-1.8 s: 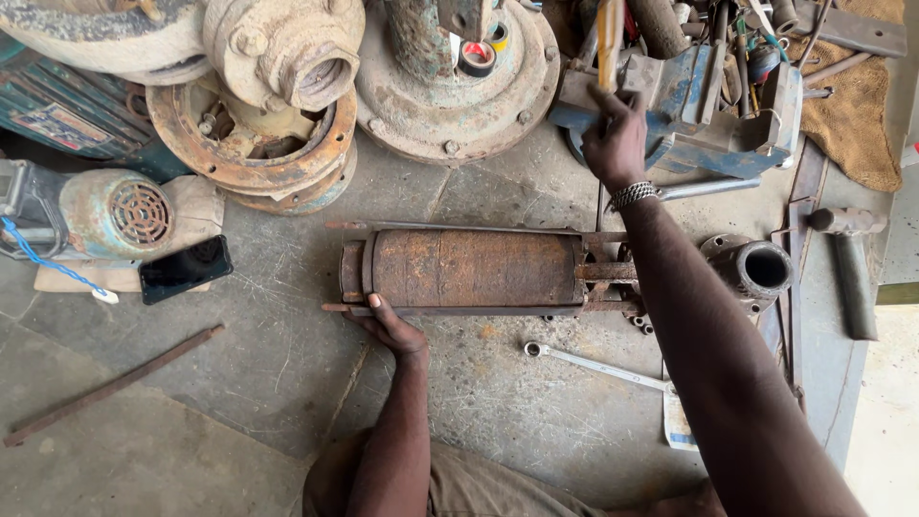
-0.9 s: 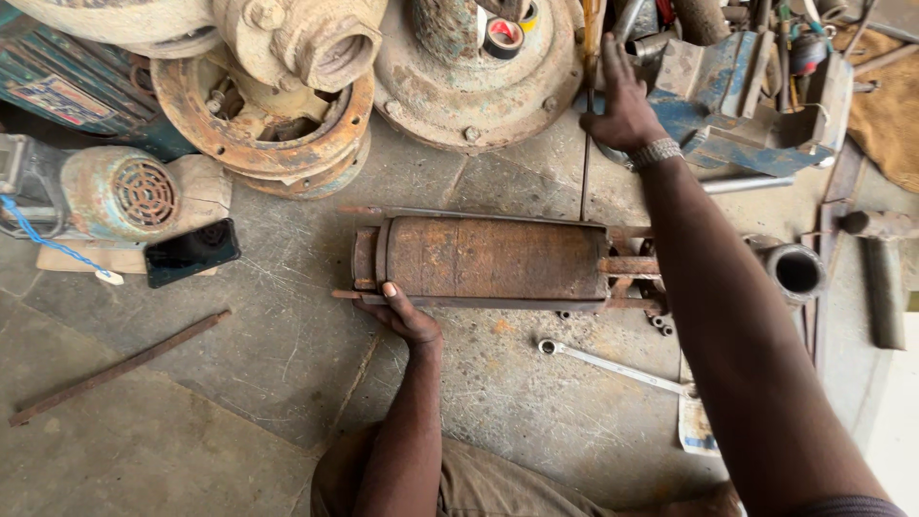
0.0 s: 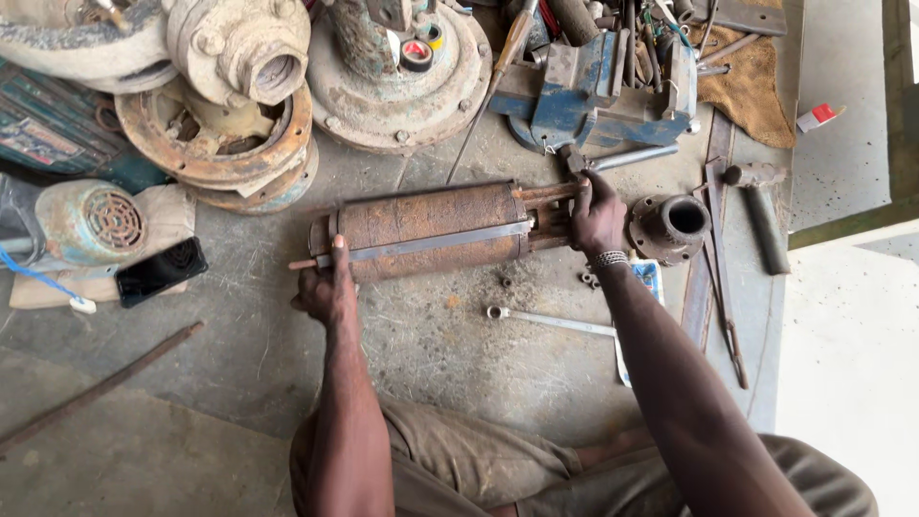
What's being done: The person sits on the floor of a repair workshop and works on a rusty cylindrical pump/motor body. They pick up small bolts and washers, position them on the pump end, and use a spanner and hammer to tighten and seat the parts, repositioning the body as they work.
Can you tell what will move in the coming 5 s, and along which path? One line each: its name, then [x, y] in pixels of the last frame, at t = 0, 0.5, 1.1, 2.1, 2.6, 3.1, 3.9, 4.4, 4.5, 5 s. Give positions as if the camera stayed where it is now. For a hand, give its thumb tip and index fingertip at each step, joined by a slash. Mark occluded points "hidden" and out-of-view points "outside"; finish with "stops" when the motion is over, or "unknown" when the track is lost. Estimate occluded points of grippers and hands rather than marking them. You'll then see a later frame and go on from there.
rusty cylindrical pump body: [448, 228] [450, 226] [450, 216] [449, 222] [447, 217] [449, 212] stops
blue and white grease sachet: [639, 319] [639, 319] [639, 319] [639, 319] [639, 319] [639, 319] [639, 319] [639, 319] [690, 317] [719, 270]
left hand: [341, 241]/[323, 260] [328, 237]/[322, 244] [320, 209]/[329, 233] [329, 221]/[321, 233] [325, 217]/[314, 224] [329, 215]/[319, 220] [435, 225]/[398, 190] [442, 251]/[413, 216] [470, 264]/[447, 229] [603, 260]/[566, 230]
right hand: [587, 185]/[587, 177] [596, 199]/[591, 181] [597, 157]/[586, 171] [596, 160]/[594, 177] [517, 289]/[503, 283] [666, 242]/[661, 236] [743, 247]/[757, 252] [673, 238]/[688, 243] [629, 274]/[668, 270] [632, 232]/[632, 210]

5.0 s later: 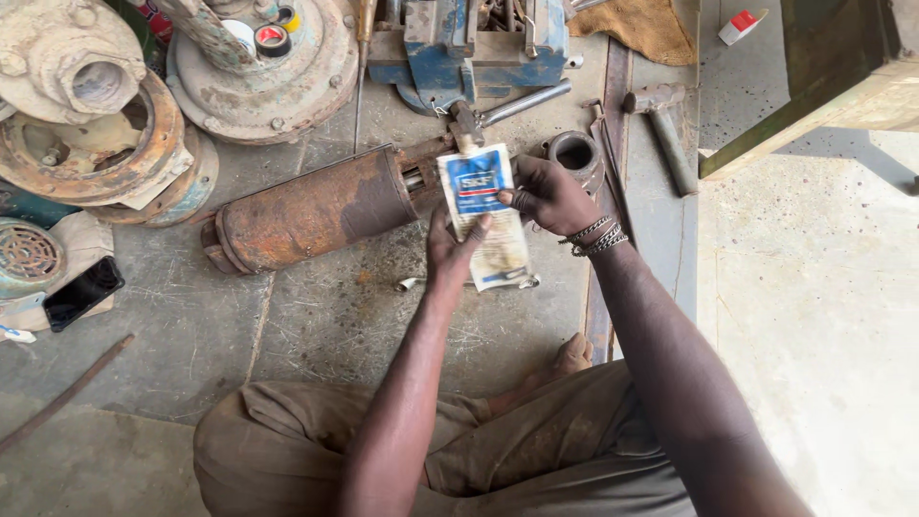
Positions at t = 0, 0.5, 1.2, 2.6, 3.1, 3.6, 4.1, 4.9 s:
blue and white grease sachet: [485, 217] [461, 263] [452, 234] [470, 238] [463, 230] [478, 225] [384, 245] [456, 247]
short steel bolt: hidden hidden [502, 189] [493, 217] [511, 198] [507, 203] [502, 205] [535, 191]
left hand: [492, 227]/[460, 203] [462, 244]/[459, 236] [444, 233]/[432, 219] [460, 238]/[462, 217] [455, 235]/[453, 219] [470, 234]/[465, 217] [458, 211]/[465, 205] [472, 216]/[459, 203]
right hand: [507, 194]/[506, 174] [542, 218]/[554, 213] [510, 198]/[505, 181] [490, 224]/[491, 211] [517, 201]/[512, 190] [516, 210]/[508, 196] [496, 196]/[514, 217] [544, 202]/[542, 184]

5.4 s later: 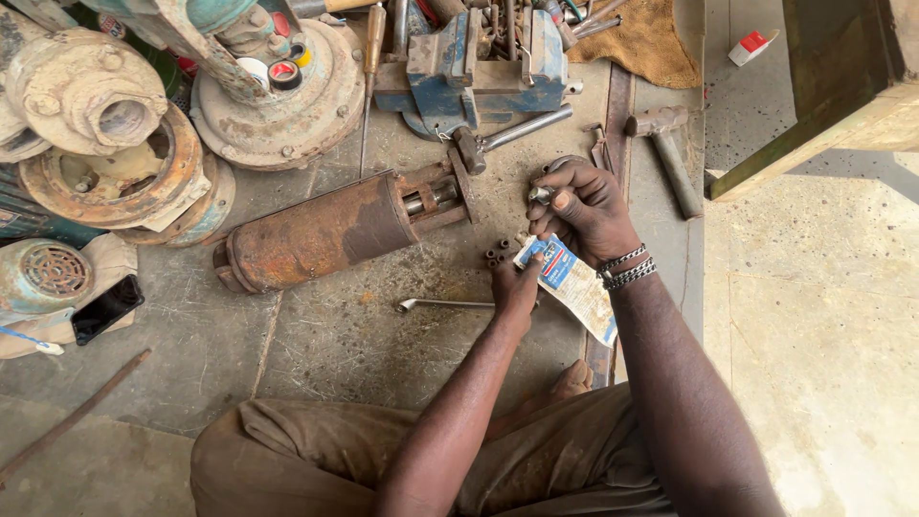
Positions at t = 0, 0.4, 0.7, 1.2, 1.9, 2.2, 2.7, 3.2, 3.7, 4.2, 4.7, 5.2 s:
blue and white grease sachet: [570, 284] [589, 300] [594, 306] stops
flat metal strap with threaded tip: [605, 155] [619, 193] [630, 222] [662, 171] [321, 94] [306, 235] [296, 241] [306, 237] [308, 236] [301, 236] stops
short steel bolt: [540, 194] [572, 147] [773, 102] [818, 116] [606, 165] [476, 200] [427, 207] [420, 209] stops
left hand: [541, 253]/[542, 251] [564, 277]/[540, 284] [628, 219]/[639, 217] [658, 185]/[673, 190] [350, 104]/[344, 96] [317, 220]/[315, 222] [324, 237]/[318, 239] [311, 239]/[313, 242] [308, 232]/[302, 231] [307, 227]/[303, 229] stops
right hand: [557, 195]/[541, 185] [591, 153]/[577, 147] [802, 113]/[767, 107] [855, 134]/[812, 124] [629, 174]/[608, 165] [484, 203]/[477, 192] [438, 213]/[439, 200] [423, 220]/[424, 205] [418, 218]/[416, 207] [415, 218]/[409, 204] stops

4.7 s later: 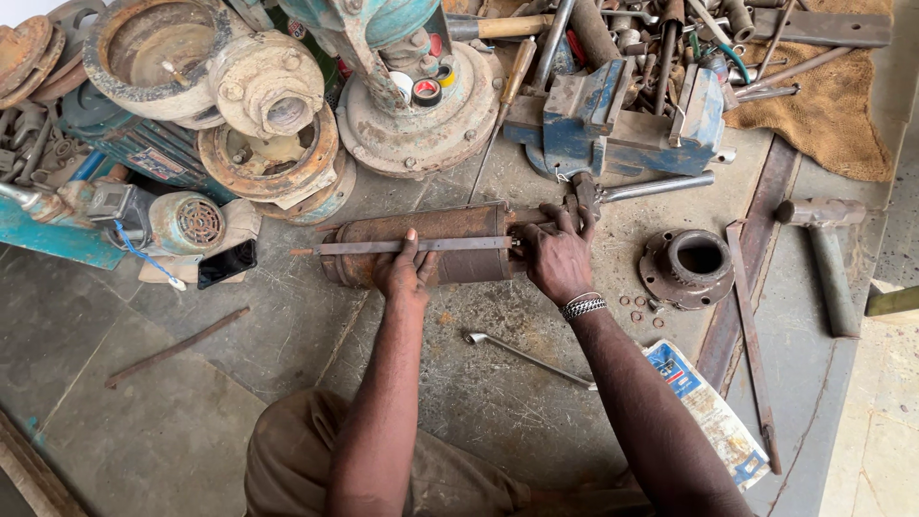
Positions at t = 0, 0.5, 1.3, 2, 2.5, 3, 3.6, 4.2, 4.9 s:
left hand: [411, 232]/[406, 234] [415, 233]/[412, 235] [420, 238]/[423, 244] [419, 244]/[422, 248] [417, 242]/[420, 248] [415, 242]/[419, 248] [419, 247]/[417, 259] [458, 252]/[432, 245] [493, 262]/[497, 242]
right hand: [516, 250]/[513, 229] [516, 250]/[516, 230] [528, 247]/[532, 239] stops

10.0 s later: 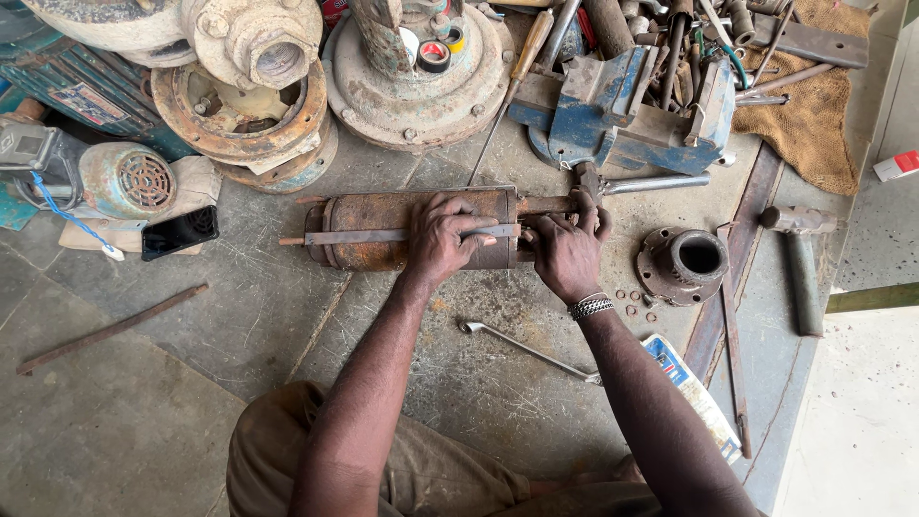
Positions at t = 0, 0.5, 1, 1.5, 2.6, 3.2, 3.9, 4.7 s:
silver ring spanner: [533, 352] [533, 352] [533, 352] [533, 352] [533, 352] [533, 350] [578, 327] [556, 307]
left hand: [492, 246]/[491, 225] [494, 245]/[492, 223] [497, 242]/[498, 221] [492, 247]/[502, 225] [488, 248]/[499, 225] [503, 241]/[513, 217] [501, 236]/[504, 204] [519, 252]/[518, 205]
right hand: [526, 232]/[528, 220] [523, 235]/[531, 221] [529, 235]/[535, 226] [540, 235]/[544, 232] [535, 236]/[537, 230] [553, 371]/[554, 352] [571, 317]/[562, 326] [538, 319]/[547, 317]

